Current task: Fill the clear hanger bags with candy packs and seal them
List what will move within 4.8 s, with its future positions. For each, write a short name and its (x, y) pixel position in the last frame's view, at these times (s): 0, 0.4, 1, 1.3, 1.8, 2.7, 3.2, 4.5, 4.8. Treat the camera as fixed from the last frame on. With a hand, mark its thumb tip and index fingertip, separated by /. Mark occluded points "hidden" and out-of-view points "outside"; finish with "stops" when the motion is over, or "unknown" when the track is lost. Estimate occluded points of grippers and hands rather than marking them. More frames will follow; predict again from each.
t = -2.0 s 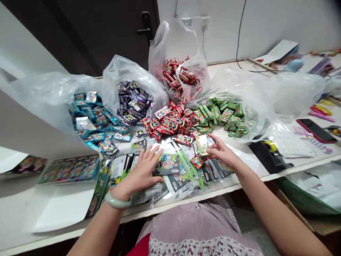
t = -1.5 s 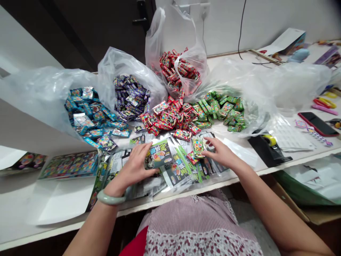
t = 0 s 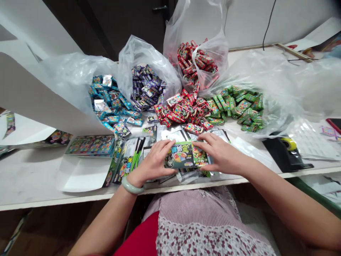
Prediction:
printed black and green hanger bag: (180, 156) (177, 156) (164, 147) (162, 147) (168, 153) (177, 154) (177, 155) (146, 145) (139, 145)
red candy pack: (206, 151) (206, 151) (207, 149) (210, 151) (204, 153) (197, 149) (197, 154) hidden hidden
left hand: (175, 170)/(177, 141) (175, 169)/(174, 142) (166, 160)/(160, 136) (165, 160)/(159, 136) (167, 166)/(165, 140) (175, 172)/(174, 142) (175, 173)/(174, 142) (145, 158)/(134, 138) (139, 160)/(128, 137)
right hand: (202, 168)/(193, 146) (193, 169)/(189, 145) (205, 154)/(212, 144) (216, 147)/(218, 144) (210, 165)/(205, 145) (199, 159)/(192, 138) (199, 165)/(191, 142) (137, 80)/(140, 80) (142, 93)/(146, 92)

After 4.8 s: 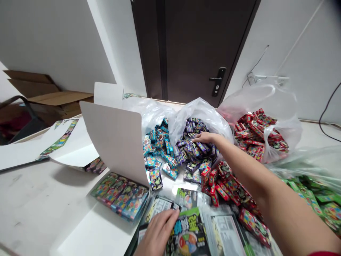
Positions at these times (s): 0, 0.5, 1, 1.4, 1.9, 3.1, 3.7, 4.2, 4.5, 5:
printed black and green hanger bag: (188, 235) outside outside outside outside outside outside outside outside outside
purple candy pack: hidden (209, 150) (275, 250) outside outside outside outside outside hidden hidden
left hand: outside/(178, 212) outside/(188, 229) outside/(204, 241) outside/(213, 244) outside/(220, 250) outside outside outside outside/(218, 249) outside/(162, 249)
right hand: (193, 142)/(195, 141) (211, 161)/(205, 147) outside/(273, 240) outside outside/(262, 248) outside outside outside outside (150, 165)/(152, 162)

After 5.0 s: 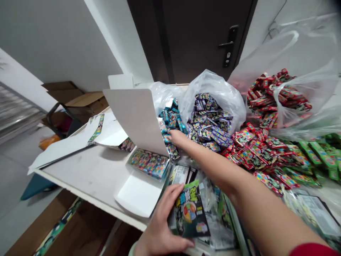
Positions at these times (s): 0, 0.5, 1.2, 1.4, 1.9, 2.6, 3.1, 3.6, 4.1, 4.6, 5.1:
printed black and green hanger bag: (191, 210) (187, 204) (221, 200) (223, 204) (249, 224) outside outside outside outside outside outside
blue candy pack: (167, 137) (186, 141) (250, 198) (287, 201) (288, 232) hidden hidden hidden hidden hidden hidden
left hand: (193, 254)/(182, 188) (188, 234)/(178, 183) (221, 222)/(216, 182) (223, 226)/(221, 185) (242, 246)/(241, 198) (269, 243)/(260, 218) (248, 238)/(238, 206) (256, 237)/(253, 220) (271, 232)/(267, 229) (270, 243)/(273, 245) (256, 226)/(259, 225)
right hand: (166, 139)/(167, 137) (189, 142)/(187, 141) (255, 219)/(249, 186) (279, 218)/(276, 188) outside/(268, 211) (294, 243)/(277, 224) (293, 250)/(296, 228) (294, 239)/(284, 236) (292, 240)/(293, 240) (296, 254)/(295, 252) (317, 254)/(306, 238)

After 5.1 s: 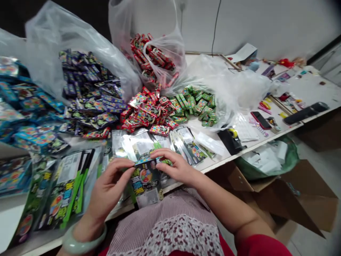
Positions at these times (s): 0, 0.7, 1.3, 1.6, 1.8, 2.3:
printed black and green hanger bag: (146, 183) (145, 179) (147, 183) (141, 187) (140, 187) (143, 189)
left hand: (130, 170)/(132, 168) (131, 165)/(132, 163) (135, 166)/(136, 166) (133, 168)/(134, 168) (134, 168)/(134, 167) (138, 173)/(131, 164)
right hand: (161, 162)/(157, 156) (212, 126)/(211, 127) (157, 160)/(159, 163) (138, 162)/(143, 163) (136, 163)/(142, 162) (135, 167)/(139, 165)

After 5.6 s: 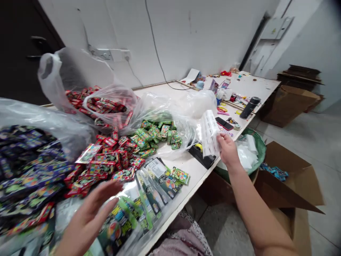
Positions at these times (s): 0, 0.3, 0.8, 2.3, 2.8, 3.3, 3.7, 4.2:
white sheet of oval stickers: (210, 134) (155, 194) (126, 235) hidden hidden (138, 247) outside outside
left hand: (127, 192)/(124, 174) (142, 177)/(143, 167) (115, 206)/(110, 189) unknown
right hand: (216, 135)/(213, 136) (172, 192)/(171, 191) (149, 185)/(151, 179) unknown

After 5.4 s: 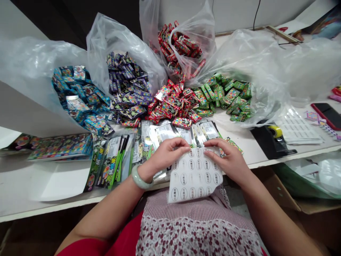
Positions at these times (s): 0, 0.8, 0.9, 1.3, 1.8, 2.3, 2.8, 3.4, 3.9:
left hand: (190, 149)/(189, 152) (190, 149)/(188, 153) (191, 150)/(189, 153) (188, 151)/(187, 153) (185, 153)/(184, 152) (186, 153)/(186, 154) (187, 153)/(183, 157) (185, 154)/(185, 156) (184, 153)/(182, 157)
right hand: (206, 151)/(203, 146) (206, 154)/(203, 148) (204, 154)/(201, 144) (199, 154)/(198, 155) (196, 156)/(197, 157) (197, 155)/(199, 156) (199, 154)/(197, 155) (193, 153)/(192, 153) (193, 153)/(193, 154)

